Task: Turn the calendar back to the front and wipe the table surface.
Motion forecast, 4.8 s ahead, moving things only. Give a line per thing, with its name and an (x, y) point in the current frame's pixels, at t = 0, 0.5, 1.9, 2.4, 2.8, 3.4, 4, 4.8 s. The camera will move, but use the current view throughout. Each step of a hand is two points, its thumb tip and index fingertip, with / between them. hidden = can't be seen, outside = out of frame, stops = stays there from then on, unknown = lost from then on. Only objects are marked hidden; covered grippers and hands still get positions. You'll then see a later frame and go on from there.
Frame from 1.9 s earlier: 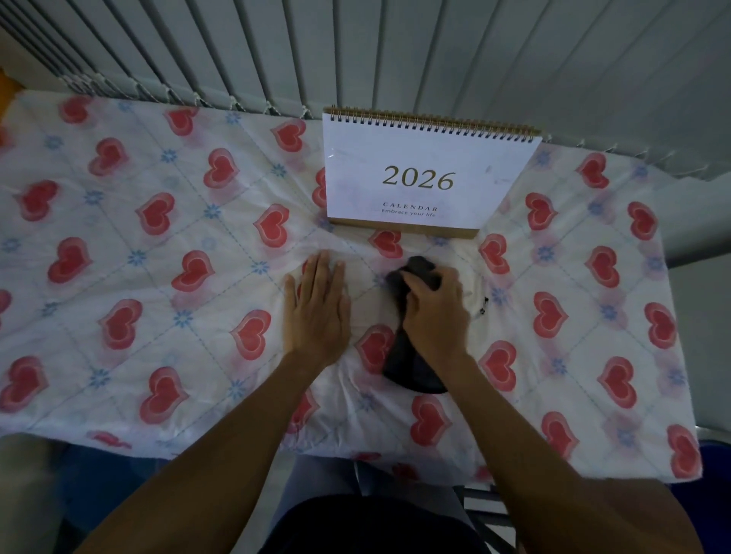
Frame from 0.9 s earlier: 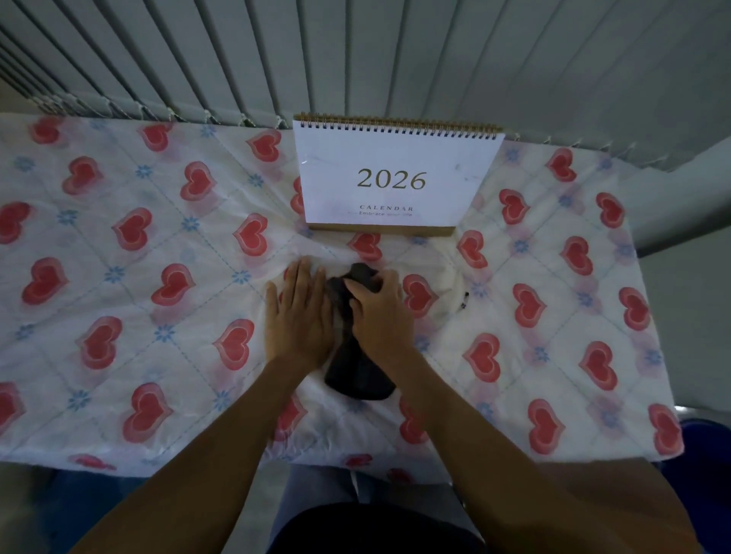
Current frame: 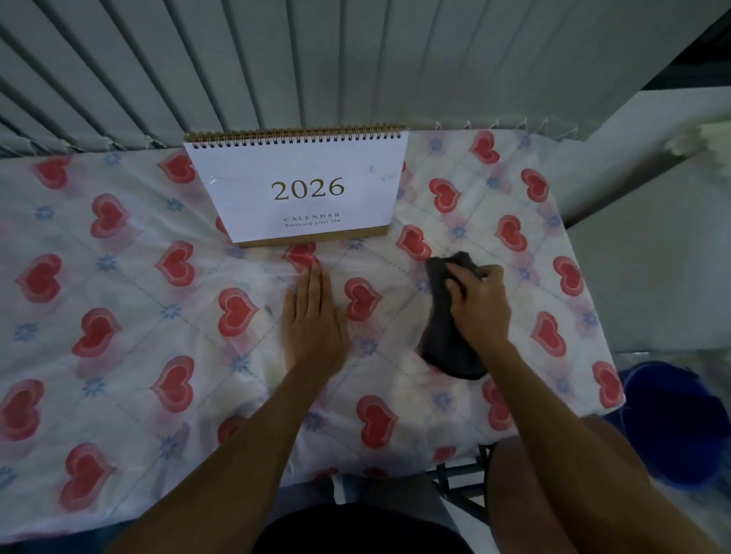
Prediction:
dark folded cleaning cloth: (452, 318) (427, 325) (292, 336) (401, 309) (365, 328) (366, 330) (357, 336) (410, 366)
left hand: (337, 305)/(318, 275) (337, 306)/(318, 276) (273, 337)/(246, 307) (265, 331)/(243, 304) (265, 333)/(243, 306) (265, 334)/(242, 306) (303, 330)/(283, 303) (307, 318)/(284, 286)
right hand: (453, 280)/(453, 266) (424, 290)/(425, 274) (271, 322)/(269, 296) (397, 287)/(399, 260) (370, 325)/(355, 289) (355, 315)/(359, 293) (365, 329)/(358, 297) (406, 321)/(411, 306)

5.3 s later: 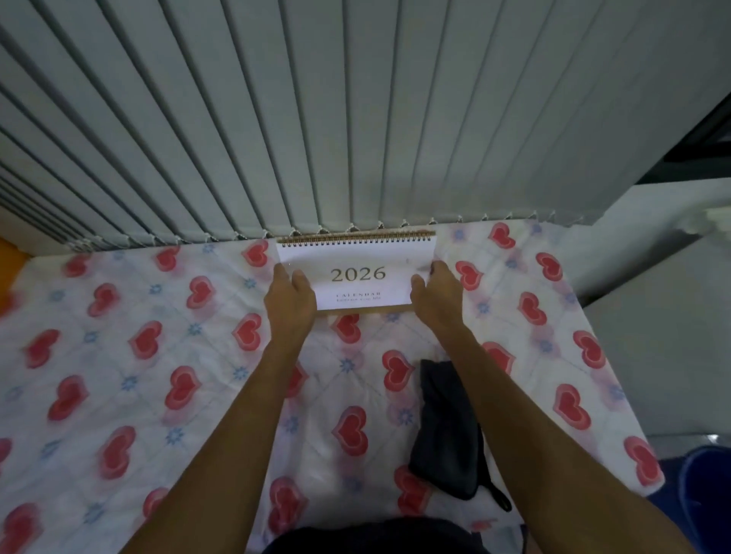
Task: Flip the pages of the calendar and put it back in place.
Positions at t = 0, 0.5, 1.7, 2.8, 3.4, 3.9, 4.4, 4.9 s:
spiral-bound desk calendar: (358, 273) (359, 282) (356, 276) (508, 235) stops
left hand: (294, 270)/(293, 271) (276, 268)/(280, 267) (294, 248)/(297, 247) (465, 180)/(467, 182) (468, 190)/(477, 192) (471, 190)/(482, 187) (464, 259)/(457, 243) (438, 389)/(429, 404)
right hand: (419, 280)/(424, 272) (433, 270)/(438, 268) (409, 260)/(417, 247) (574, 260)/(573, 228) (550, 269)/(572, 233) (555, 271)/(569, 245) (532, 285)/(532, 272) (456, 399)/(473, 399)

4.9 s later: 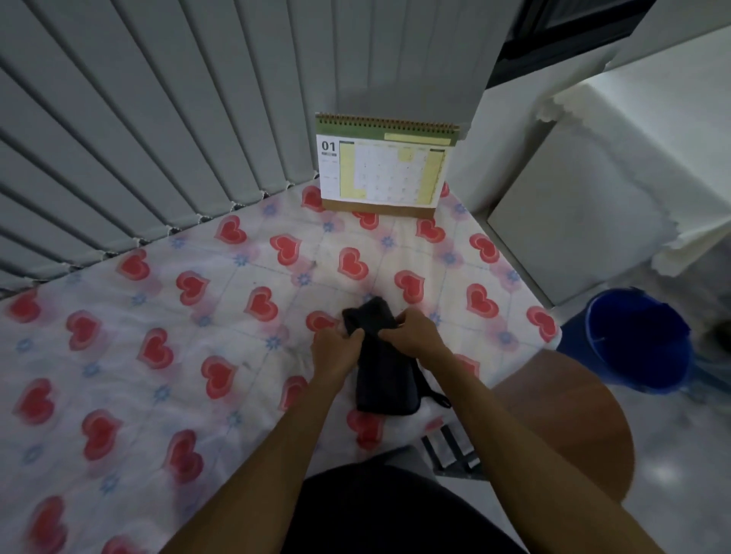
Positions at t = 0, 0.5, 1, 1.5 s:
dark folded cleaning cloth: (383, 359) (396, 359) (514, 413) (537, 427)
left hand: (361, 331)/(355, 348) (388, 329)/(384, 336) (516, 404)/(509, 389) (540, 421)/(519, 390)
right hand: (379, 334)/(396, 328) (399, 331)/(404, 342) (546, 394)/(546, 392) (573, 433)/(593, 406)

